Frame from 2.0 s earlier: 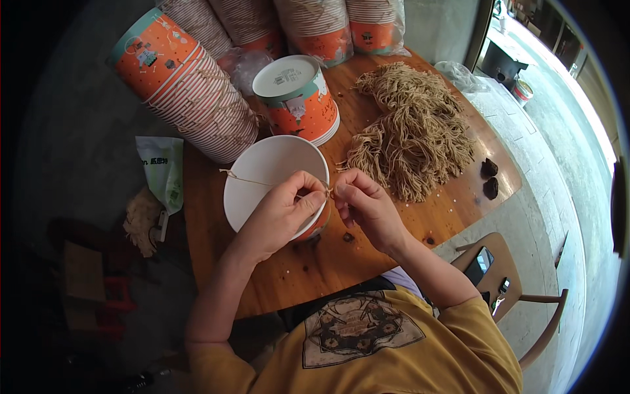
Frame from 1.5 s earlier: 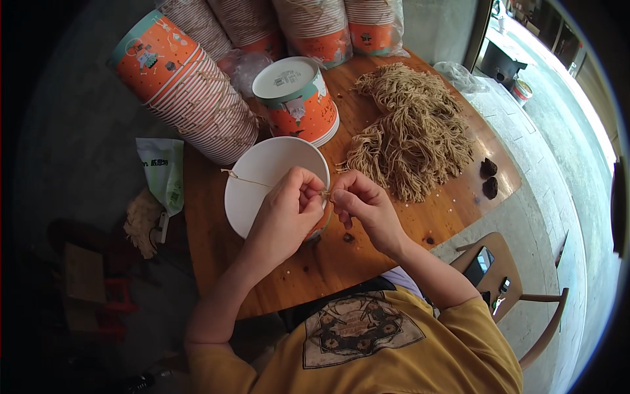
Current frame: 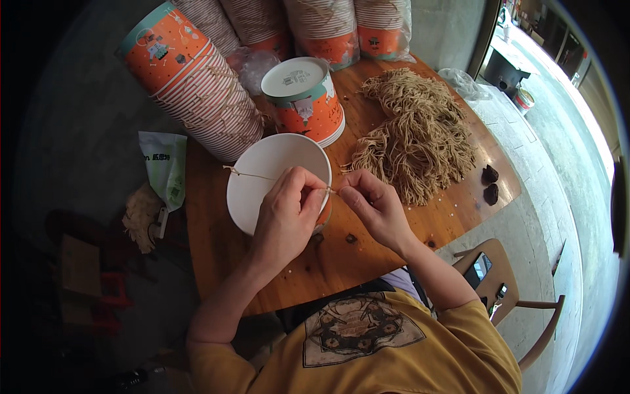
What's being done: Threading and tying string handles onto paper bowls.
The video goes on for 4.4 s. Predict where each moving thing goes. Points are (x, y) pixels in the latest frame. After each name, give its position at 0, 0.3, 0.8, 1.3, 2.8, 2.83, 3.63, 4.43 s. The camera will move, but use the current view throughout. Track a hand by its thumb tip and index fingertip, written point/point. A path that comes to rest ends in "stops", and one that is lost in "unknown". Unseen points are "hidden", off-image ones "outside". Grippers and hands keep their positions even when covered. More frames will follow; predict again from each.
orange paper bowl: (278, 182) (276, 183) (279, 185) (214, 105) (151, 45) stops
orange paper bowl: (302, 99) (302, 99) (302, 99) hidden (298, 94) (295, 92) (306, 72) (367, 37)
orange paper bowl: hidden hidden hidden hidden hidden hidden (315, 132) (300, 114)
piece of tan twine: (266, 178) (265, 178) (277, 167) hidden hidden hidden hidden hidden
left hand: (319, 190)/(313, 189) (319, 192)/(316, 189) (301, 224)/(291, 216) (123, 112)/(137, 103) (263, 144)/(258, 135) (266, 143)/(262, 133) (280, 129)/(279, 121) (244, 125)/(259, 117)
right hand: (338, 191)/(340, 186) (336, 196)/(340, 188) (349, 185)/(350, 163) (327, 144)/(288, 52) (278, 87)/(276, 64) (276, 86)/(275, 64) (282, 60)/(290, 39) (370, 20)/(380, 6)

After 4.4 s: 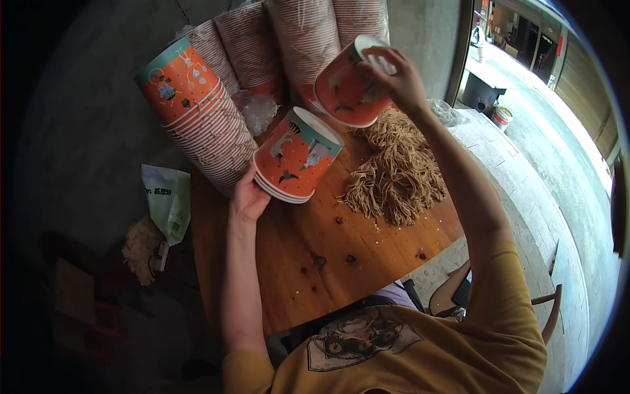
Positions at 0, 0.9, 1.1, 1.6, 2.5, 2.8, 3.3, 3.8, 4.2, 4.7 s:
orange paper bowl: (354, 84) (326, 128) (316, 137) stops
orange paper bowl: (298, 154) (259, 177) (261, 184) (288, 206) (286, 220) (290, 213) (291, 212) (292, 201) (282, 186) (275, 175)
orange paper bowl: (279, 194) (207, 183) (212, 189) (252, 173) (250, 176) (204, 144) (201, 211) (211, 205) stops
orange paper bowl: (281, 191) (213, 183) (219, 189) (266, 178) (277, 190) (271, 172) (276, 173) (268, 172) (244, 121) (242, 251)
left hand: (249, 163)/(262, 157) (204, 191)/(211, 202) (217, 189)/(222, 205) (245, 197)/(254, 206) (254, 187)/(250, 193) (158, 159)/(158, 165) (199, 230)/(197, 226) (274, 201)/(268, 203) (213, 151)/(214, 152) (258, 304)/(257, 303)
right hand: (357, 70)/(364, 56) (351, 134)/(344, 135) (347, 132)/(352, 122) (302, 243)/(300, 164) (290, 241)/(304, 174) (296, 231)/(313, 168) (297, 226)/(318, 166) (292, 228)/(314, 166) (298, 223)/(313, 169) (384, 191)/(383, 186)

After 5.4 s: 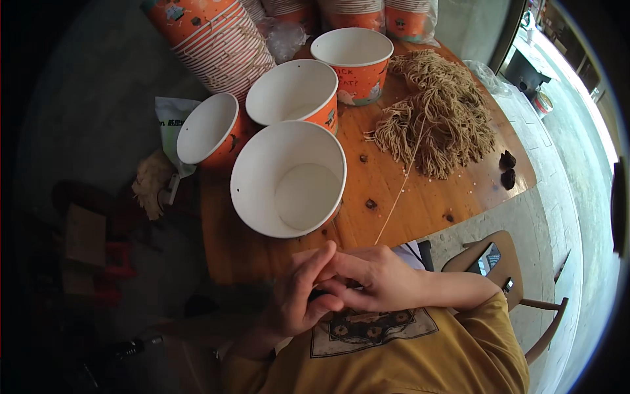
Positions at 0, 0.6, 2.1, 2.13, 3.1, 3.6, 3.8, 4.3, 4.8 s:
orange paper bowl: (288, 179) (288, 179) (305, 193) (306, 192) (335, 168) stops
piece of tan twine: (396, 205) (426, 200) (423, 183) (424, 183) (369, 164) (379, 162) (382, 161) (379, 172) (387, 179)
left hand: (343, 303)/(329, 250) (325, 206)/(316, 168) (348, 195)/(346, 196) (348, 196)/(346, 195) (369, 174)/(377, 181) (372, 167)/(378, 171) (374, 169)/(379, 169) (378, 185)/(380, 170) (375, 180)/(378, 162)
right hand: (329, 289)/(329, 277) (369, 219)/(370, 219) (366, 200)/(370, 193) (367, 201)/(371, 193) (372, 150)/(372, 142) (390, 176)/(395, 176) (380, 195)/(387, 188) (391, 175)/(396, 163) (394, 187)/(395, 173)

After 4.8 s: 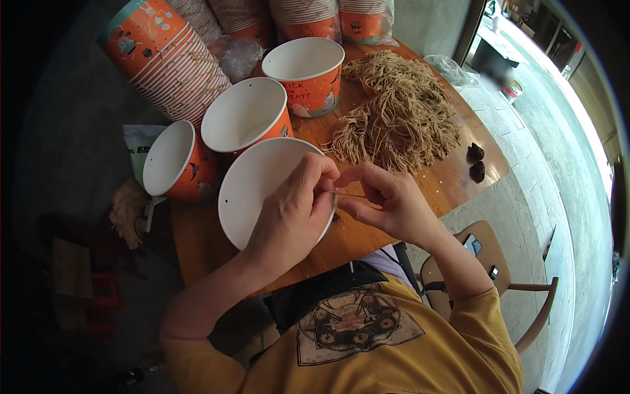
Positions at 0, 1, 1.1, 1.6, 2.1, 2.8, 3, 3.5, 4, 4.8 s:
left hand: (330, 196)/(330, 179) (327, 196)/(326, 186) (328, 196)/(324, 189) (327, 195)/(323, 184) (330, 186)/(326, 170) (332, 182)/(325, 170) (332, 183)/(326, 172) (333, 184)/(328, 173) (338, 183)/(330, 174) (339, 183)/(335, 175)
right hand: (350, 201)/(351, 187) (342, 201)/(348, 192) (341, 202)/(348, 192) (337, 201)/(343, 193) (339, 193)/(345, 190) (344, 195)/(346, 181) (345, 180)/(345, 180) (356, 192)/(355, 181) (352, 196)/(353, 186) (357, 174)/(355, 176)

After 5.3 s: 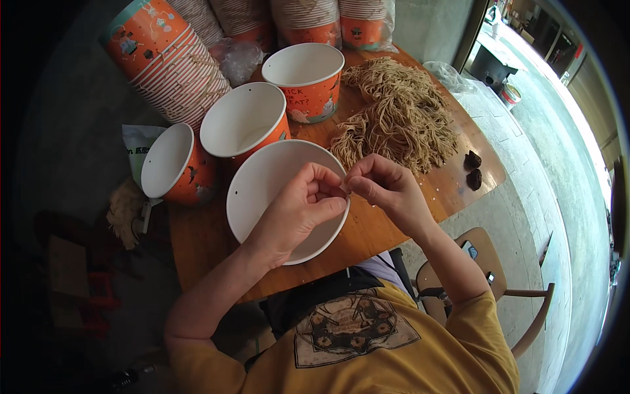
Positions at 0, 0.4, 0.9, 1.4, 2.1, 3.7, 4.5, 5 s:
orange paper bowl: (287, 201) (287, 201) (287, 201) (287, 201) (287, 201) (296, 194) (284, 197) (276, 224)
piece of tan twine: (348, 191) (354, 197) (352, 202) (350, 207) (355, 209) (376, 223) (313, 258) (282, 204)
left hand: (344, 196)/(339, 184) (350, 205)/(345, 199) (347, 208)/(340, 204) (342, 207)/(338, 201) (346, 213)/(344, 200) (309, 260)/(307, 244) (318, 261)/(321, 242) (213, 230)/(221, 239)
right hand: (354, 182)/(350, 182) (360, 178)/(352, 186) (364, 187)/(355, 193) (364, 201)/(359, 204) (367, 206)/(365, 207) (399, 199)/(387, 193) (313, 233)/(295, 234) (428, 151)/(403, 142)

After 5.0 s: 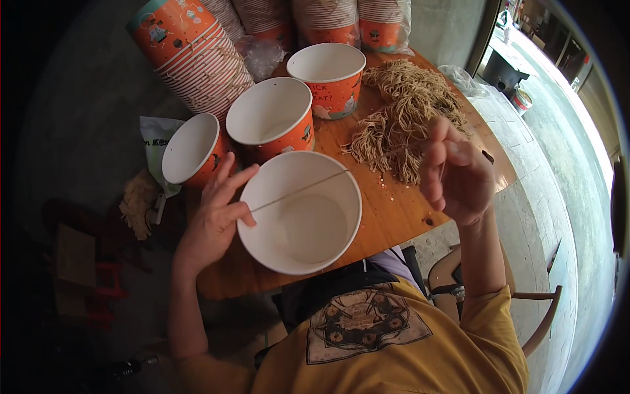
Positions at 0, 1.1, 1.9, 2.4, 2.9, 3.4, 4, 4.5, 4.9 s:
orange paper bowl: (299, 212) (286, 196) (286, 196) (287, 192) (285, 190) (287, 189) (296, 190) (304, 188) (304, 188)
piece of tan twine: (315, 183) (335, 160) (312, 191) (320, 166) (314, 162) (318, 162) (336, 164) (280, 179) (298, 174)
left hand: (237, 214)/(245, 223) (383, 212)/(398, 232) (344, 221)/(329, 223) (313, 232)/(313, 206) (312, 229)/(313, 199) (325, 228)/(325, 201) (328, 205)/(323, 203) (347, 180)/(350, 182) (363, 189)/(370, 189)
right hand: (449, 141)/(427, 130) (390, 185)/(389, 176) (369, 220)/(367, 219) (354, 212)/(354, 206) (335, 218)/(340, 216) (332, 218)/(340, 216) (363, 215)/(369, 212) (356, 193)/(369, 189) (341, 178)/(351, 166)

